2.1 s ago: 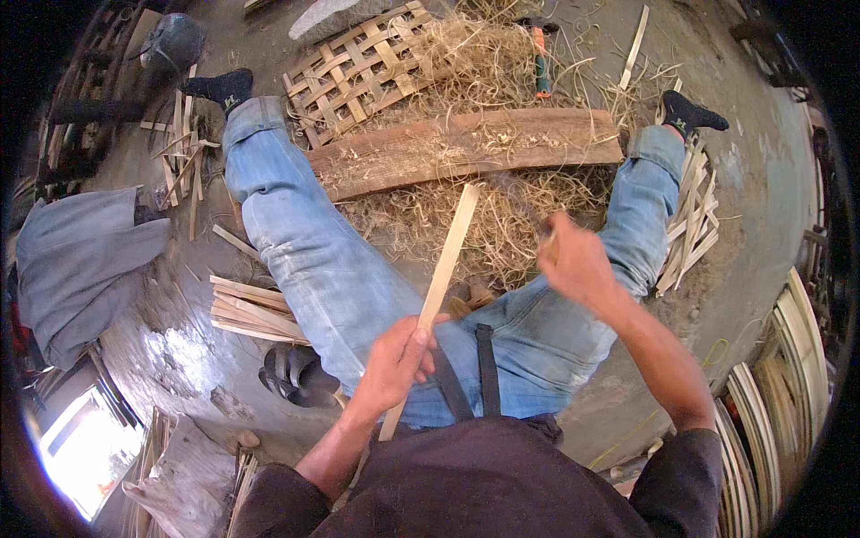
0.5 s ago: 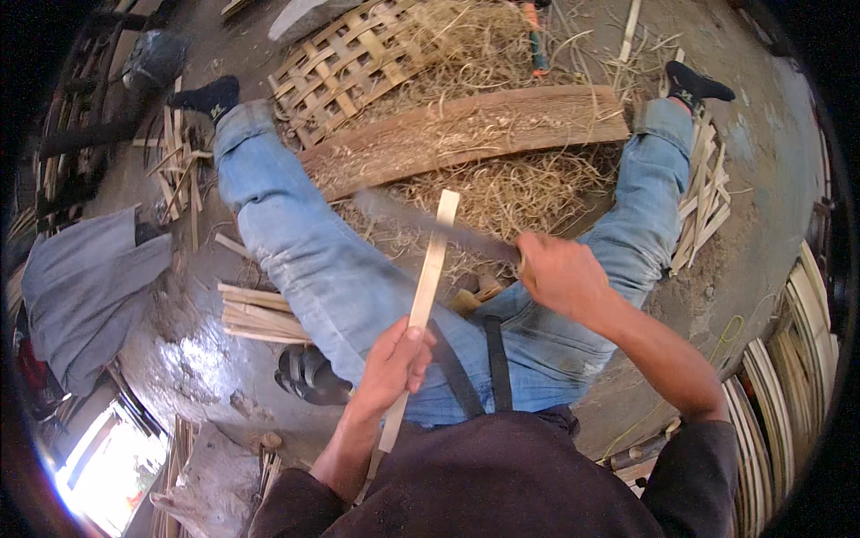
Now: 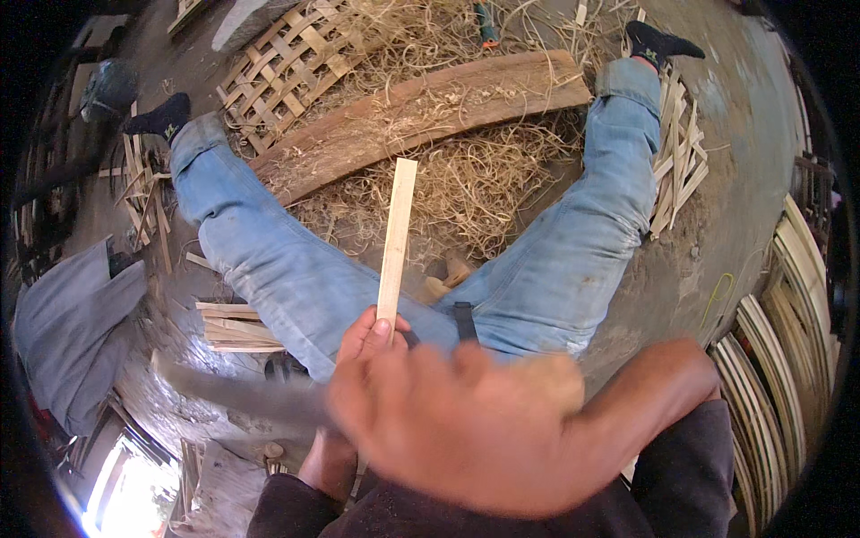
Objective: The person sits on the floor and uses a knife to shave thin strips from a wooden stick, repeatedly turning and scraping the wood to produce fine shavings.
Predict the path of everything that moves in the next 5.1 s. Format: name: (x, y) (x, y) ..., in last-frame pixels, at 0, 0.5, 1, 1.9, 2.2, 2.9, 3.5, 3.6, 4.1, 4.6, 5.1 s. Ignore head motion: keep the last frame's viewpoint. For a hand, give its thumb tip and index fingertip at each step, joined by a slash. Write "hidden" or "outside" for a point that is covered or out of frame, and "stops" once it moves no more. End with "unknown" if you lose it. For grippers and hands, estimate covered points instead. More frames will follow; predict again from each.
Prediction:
flat pale wooden strip: (390, 285) (392, 311) (391, 310) (394, 311) (397, 306) (397, 312) (401, 317) (401, 316) (393, 299) (415, 285) (391, 282)
long knife with wooden handle: (322, 406) (475, 252) (458, 196) (491, 172) (466, 195) (483, 157) (459, 147) (458, 147) (457, 176) (469, 161) (348, 383)
left hand: (380, 318)/(404, 331) (389, 322)/(405, 343) (394, 327)/(403, 309) (384, 327)/(400, 310) (384, 324)/(411, 312) (393, 329)/(413, 320) (407, 334)/(403, 320) (407, 335)/(403, 321) (399, 312)/(396, 301) (411, 329)/(414, 303) (382, 332)/(401, 327)
right hand: (408, 366)/(404, 350) (522, 286)/(523, 266) (507, 248)/(509, 230) (512, 240)/(521, 220) (507, 246)/(507, 226) (462, 222)/(479, 205) (425, 213)/(440, 192) (425, 214)/(440, 191) (426, 262)/(439, 238) (429, 224)/(442, 209) (421, 362)/(426, 347)

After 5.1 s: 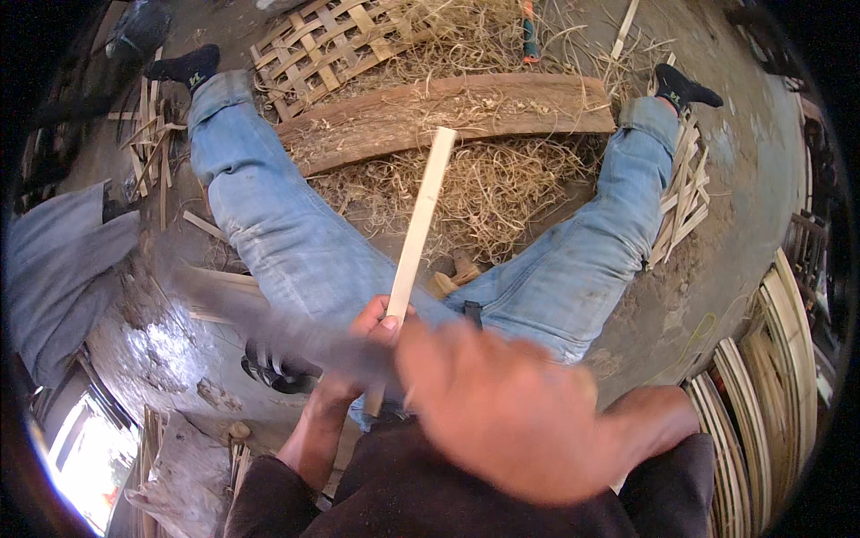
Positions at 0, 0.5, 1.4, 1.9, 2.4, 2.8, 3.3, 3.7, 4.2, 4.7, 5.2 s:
flat pale wooden strip: (407, 269) (421, 279) (416, 277) (407, 272) (415, 286) (402, 284) (420, 297) (415, 297) (429, 317) (421, 319) (420, 324)
long knife with wooden handle: (370, 360) (549, 239) (523, 206) (403, 362) (499, 234) (462, 273) (497, 168) (452, 289) (508, 177) (514, 193) (517, 238)
left hand: (391, 317)/(409, 316) (395, 328)/(404, 346) (394, 328)/(417, 340) (388, 318)/(407, 324) (394, 322)/(410, 311) (392, 318)/(408, 334) (409, 326)/(428, 335) (406, 316)/(421, 338) (424, 325)/(441, 339) (422, 314)/(439, 332) (420, 327)/(431, 350)
right hand: (448, 346)/(457, 330) (541, 261)/(547, 245) (534, 251)/(541, 232) (461, 353)/(471, 338) (545, 258)/(556, 233) (503, 297)/(510, 282) (462, 215)/(476, 204) (503, 303)/(507, 276) (468, 228)/(482, 212) (530, 251)/(537, 234) (542, 267)/(546, 246)

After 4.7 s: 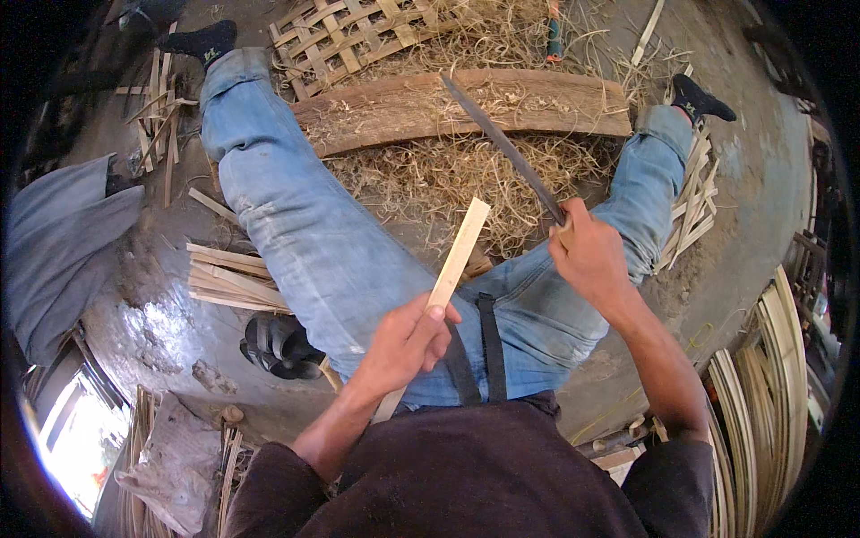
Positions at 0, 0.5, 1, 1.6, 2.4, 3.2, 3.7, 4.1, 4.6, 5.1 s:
flat pale wooden strip: (435, 307) (434, 312) (433, 309) (430, 305) (430, 309) (431, 315) (412, 294) (413, 301) (424, 308) (419, 305)
long knife with wooden handle: (535, 186) (535, 232) (503, 228) (479, 242) (512, 200) (494, 175) (420, 310) (513, 218) (509, 212) (491, 204)
left hand: (437, 302)/(452, 321) (434, 315)/(443, 339) (433, 309)/(442, 331) (431, 306)/(440, 325) (428, 309)/(439, 330) (431, 309)/(452, 302) (411, 295)/(435, 296) (409, 297)/(429, 289) (417, 302)/(446, 307) (411, 296)/(437, 289)
right hand: (547, 245)/(555, 228) (558, 262)/(563, 241) (539, 282)/(549, 262) (529, 280)/(539, 264) (543, 241)/(551, 230) (468, 217)/(484, 206) (483, 324)/(489, 310) (537, 265)/(542, 241) (535, 264)/(540, 245) (533, 258)/(539, 240)

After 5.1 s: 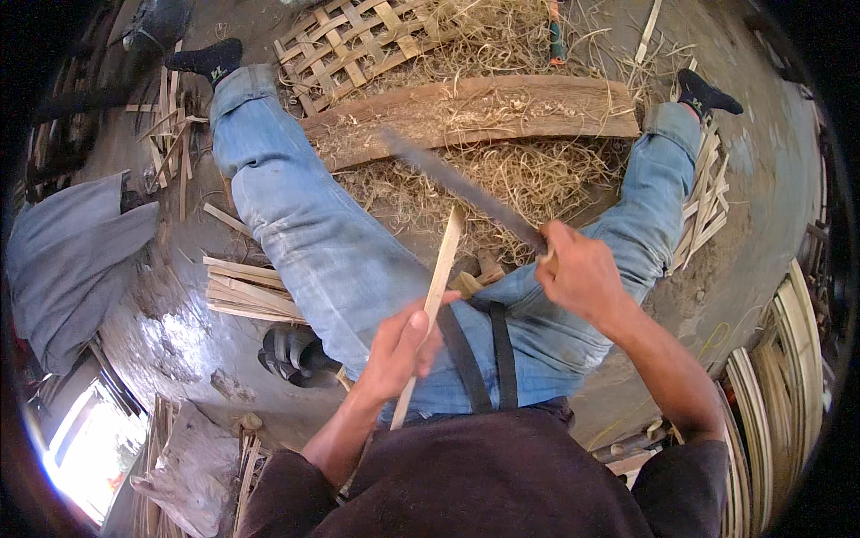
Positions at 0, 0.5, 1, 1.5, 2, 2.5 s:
flat pale wooden strip: (430, 315) (246, 197) (289, 166) (287, 150) (291, 165) (305, 164)
long knife with wooden handle: (500, 213) (596, 175) (429, 231) (478, 193) (433, 183) (380, 205)
left hand: (422, 306)/(448, 299) (238, 195)/(288, 178) (239, 156)/(250, 131) (201, 191)/(195, 162) (197, 203)/(194, 197) (215, 205)/(205, 205)
right hand: (543, 265)/(548, 247) (569, 216)/(585, 196) (464, 309)/(487, 259) (475, 265)/(492, 223) (429, 239)/(444, 212) (378, 245)/(395, 229)

